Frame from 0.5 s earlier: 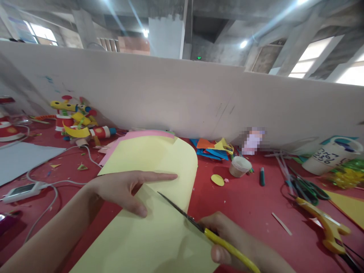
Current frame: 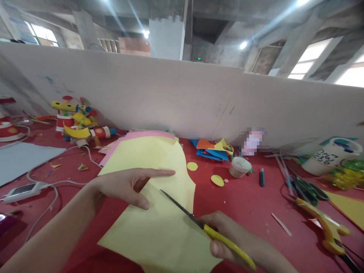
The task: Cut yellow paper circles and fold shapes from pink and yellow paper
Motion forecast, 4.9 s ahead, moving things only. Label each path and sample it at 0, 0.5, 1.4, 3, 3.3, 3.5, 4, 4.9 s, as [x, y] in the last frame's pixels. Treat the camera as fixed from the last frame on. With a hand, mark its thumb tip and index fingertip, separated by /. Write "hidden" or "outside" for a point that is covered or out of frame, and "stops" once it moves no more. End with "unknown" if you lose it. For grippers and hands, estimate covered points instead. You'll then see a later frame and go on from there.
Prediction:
rectangular yellow paper piece: [173, 184] [182, 186] [181, 184] hidden hidden hidden [184, 186] [185, 186]
large yellow paper sheet: [154, 235] [148, 243] [147, 242] hidden hidden hidden [151, 242] [155, 242]
left hand: [149, 209]/[174, 174] [148, 220]/[176, 180] [147, 223]/[176, 180] unknown
right hand: [210, 251]/[207, 249] [210, 259]/[195, 241] [205, 256]/[198, 248] unknown

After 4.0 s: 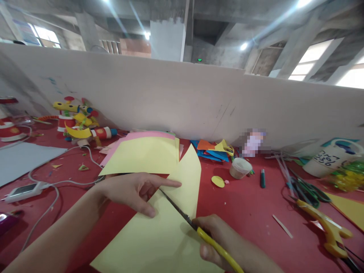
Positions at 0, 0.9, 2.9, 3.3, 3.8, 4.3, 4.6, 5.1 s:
yellow-handled scissors: [200, 231] [201, 230] [281, 213] stops
rectangular yellow paper piece: [184, 187] [186, 186] [187, 213] [186, 191] [192, 190] [199, 200] [197, 197] [196, 197]
large yellow paper sheet: [151, 243] [155, 243] [135, 184] stops
left hand: [155, 220]/[182, 186] [157, 222]/[183, 185] [177, 179]/[176, 172] [174, 177]/[170, 174] [175, 175]/[184, 175] [185, 192]/[188, 189] [182, 186]/[186, 189] [181, 184]/[185, 187]
right hand: [198, 257]/[193, 249] [195, 248]/[207, 246] [203, 207]/[204, 185] [203, 202]/[204, 206] [208, 189]/[216, 190] [215, 184]/[215, 188] [215, 185]/[215, 190] [215, 186]/[214, 193]

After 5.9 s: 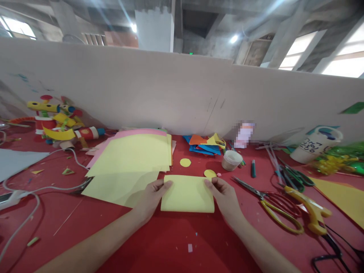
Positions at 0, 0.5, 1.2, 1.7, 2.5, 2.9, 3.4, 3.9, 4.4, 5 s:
rectangular yellow paper piece: [188, 194] [188, 193] [189, 197] [189, 200] [188, 203] [188, 203] [192, 203] [192, 204] [192, 205] [192, 208]
left hand: [171, 182]/[176, 184] [172, 183]/[176, 187] [176, 186]/[170, 198] [174, 190]/[173, 191] [205, 260]/[207, 220] [204, 265]/[207, 221] unknown
right hand: [206, 181]/[209, 188] [206, 180]/[206, 187] [208, 181]/[206, 185] [205, 185]/[207, 187] [203, 187]/[205, 189] [203, 187]/[205, 190] [205, 188]/[207, 173] [211, 221]/[201, 184] [218, 217]/[205, 181] [219, 218]/[205, 182]

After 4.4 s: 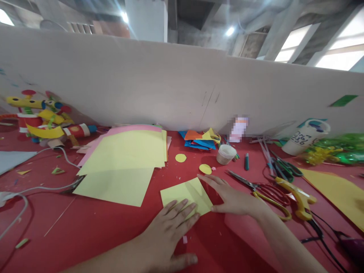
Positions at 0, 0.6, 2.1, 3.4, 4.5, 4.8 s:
rectangular yellow paper piece: [186, 199] [186, 203] [182, 196] [191, 215] [187, 212] [183, 221]
left hand: [198, 264]/[202, 216] outside/[179, 230] unknown
right hand: [212, 209]/[199, 175] [213, 210]/[200, 176] [215, 208]/[201, 177] [216, 195]/[210, 190] [199, 191]/[196, 181] [201, 183]/[198, 177]

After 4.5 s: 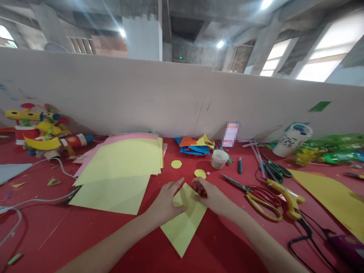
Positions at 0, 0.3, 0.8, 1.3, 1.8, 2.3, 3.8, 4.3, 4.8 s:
rectangular yellow paper piece: [184, 218] [180, 228] [174, 222] [179, 196] [185, 210] [182, 225] [185, 217] [183, 212] [180, 200]
left hand: [185, 208]/[184, 180] [186, 206]/[184, 184] [183, 208]/[188, 183] [173, 188]/[174, 180] [175, 201]/[173, 194] [174, 201]/[186, 199] [177, 207]/[184, 174] [173, 203]/[183, 185] [173, 192]/[179, 172]
right hand: [195, 196]/[192, 187] [197, 188]/[194, 182] [195, 188]/[193, 188] [198, 184]/[184, 184] [209, 212]/[186, 190] [207, 210]/[195, 199] [202, 177]/[200, 178] [232, 176]/[230, 178] unknown

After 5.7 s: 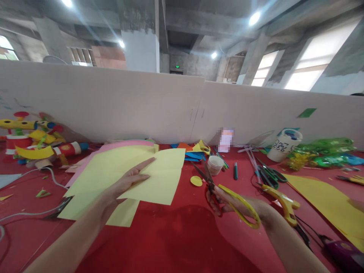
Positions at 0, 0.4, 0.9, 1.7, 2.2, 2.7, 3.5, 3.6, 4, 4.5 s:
yellow-handled scissors: [223, 194] [221, 198] [218, 200] [215, 203] [211, 206] [210, 207] [207, 205] [207, 205] [204, 205] [199, 209]
rectangular yellow paper piece: [156, 177] [158, 181] [160, 190] [161, 195] [164, 199] [164, 200] [163, 199] [163, 199] [161, 200] [157, 202]
left hand: [152, 176]/[154, 158] [153, 176]/[155, 158] [155, 184]/[159, 161] [156, 186]/[161, 166] [157, 190]/[165, 169] [158, 192]/[165, 170] [157, 190]/[163, 169] [156, 190]/[163, 169] [155, 190]/[163, 170] [152, 191]/[160, 168]
right hand: [214, 187]/[215, 208] [212, 195]/[211, 213] unknown

